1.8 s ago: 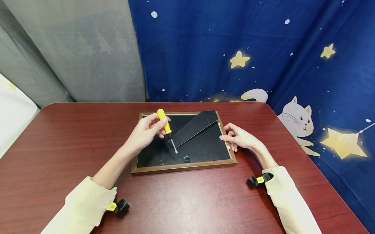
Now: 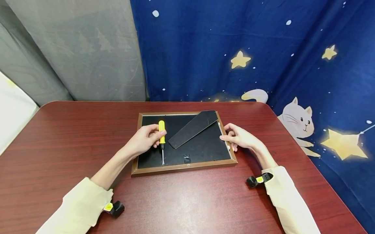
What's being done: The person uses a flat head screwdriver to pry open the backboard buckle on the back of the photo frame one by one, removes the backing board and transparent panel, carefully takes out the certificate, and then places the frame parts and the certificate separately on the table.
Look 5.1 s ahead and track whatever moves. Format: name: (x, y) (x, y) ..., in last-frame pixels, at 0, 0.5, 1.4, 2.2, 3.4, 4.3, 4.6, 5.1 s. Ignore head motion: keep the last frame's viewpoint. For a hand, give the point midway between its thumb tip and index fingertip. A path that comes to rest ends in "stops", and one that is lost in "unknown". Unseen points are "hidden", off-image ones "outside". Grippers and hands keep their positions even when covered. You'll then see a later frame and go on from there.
yellow-handled screwdriver: (162, 141) (164, 143) (165, 143) (166, 144) (159, 142) (158, 134) stops
left hand: (162, 134) (162, 137) (165, 138) (164, 139) (159, 138) (156, 127) (158, 128) (159, 130)

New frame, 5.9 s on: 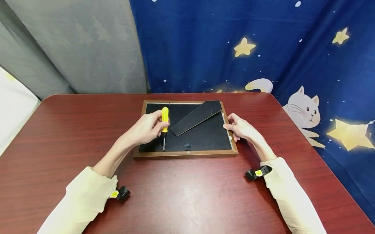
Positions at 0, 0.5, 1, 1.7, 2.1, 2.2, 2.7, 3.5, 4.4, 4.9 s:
yellow-handled screwdriver: (165, 129) (163, 133) (160, 140) (157, 132) (141, 129) (138, 131) (128, 133) (135, 140) (134, 138) (133, 125)
left hand: (163, 124) (162, 132) (159, 146) (156, 129) (141, 121) (138, 122) (129, 126) (136, 136) (134, 134) (132, 118)
right hand: (222, 124) (223, 124) (222, 125) (222, 125) (222, 125) (222, 126) (223, 127) (226, 131) (227, 120) (234, 130)

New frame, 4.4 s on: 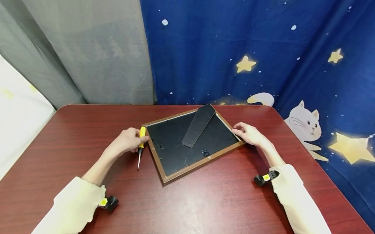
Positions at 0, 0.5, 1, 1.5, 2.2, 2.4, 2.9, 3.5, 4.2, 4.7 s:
yellow-handled screwdriver: (141, 146) (140, 133) (135, 145) (138, 155) (150, 145) (151, 154) (153, 148) (155, 149) (141, 129) (142, 131)
wooden photo frame with black backing: (192, 139) (192, 140) (190, 142) (187, 145) (187, 144) (191, 143) (191, 144) (191, 143) stops
left hand: (141, 142) (140, 126) (137, 141) (142, 152) (152, 142) (153, 151) (154, 145) (155, 144) (142, 124) (144, 127)
right hand: (230, 130) (237, 140) (234, 130) (226, 125) (218, 138) (215, 130) (216, 135) (220, 139) (230, 143) (234, 144)

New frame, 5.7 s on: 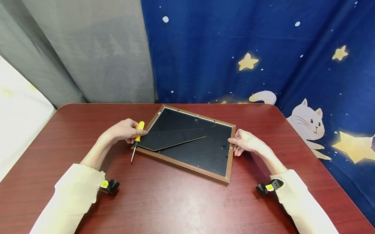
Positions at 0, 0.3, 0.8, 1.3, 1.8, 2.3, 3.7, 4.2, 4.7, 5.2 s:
yellow-handled screwdriver: (137, 140) (137, 149) (138, 153) (138, 141) (150, 127) (161, 127) (174, 136) (177, 136) (174, 136) (172, 138)
left hand: (138, 136) (139, 144) (140, 148) (139, 135) (149, 119) (160, 119) (176, 129) (180, 129) (174, 130) (173, 132)
right hand: (228, 141) (226, 131) (223, 127) stops

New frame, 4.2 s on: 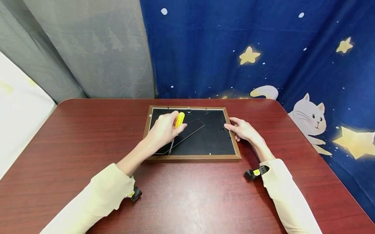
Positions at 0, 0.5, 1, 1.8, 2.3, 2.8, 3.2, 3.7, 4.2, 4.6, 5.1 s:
yellow-handled screwdriver: (176, 132) (174, 132) (171, 133) (168, 132) (169, 133) (168, 136) (167, 140) (166, 137) (166, 128) (178, 130) (188, 132)
left hand: (179, 125) (174, 126) (173, 128) (166, 127) (168, 127) (167, 134) (166, 144) (164, 136) (165, 122) (176, 123) (186, 125)

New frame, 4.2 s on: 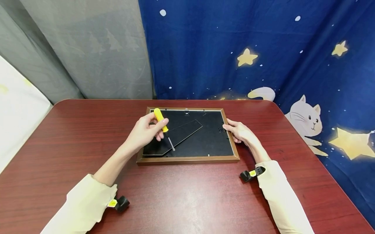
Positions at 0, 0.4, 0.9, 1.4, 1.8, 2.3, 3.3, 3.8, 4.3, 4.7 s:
yellow-handled screwdriver: (165, 129) (176, 131) (186, 133) (197, 133) (201, 133) (204, 134) (207, 134) (209, 140) (211, 141) (205, 137)
left hand: (163, 123) (174, 124) (184, 127) (195, 127) (200, 128) (202, 129) (208, 131) (211, 144) (212, 145) (205, 136)

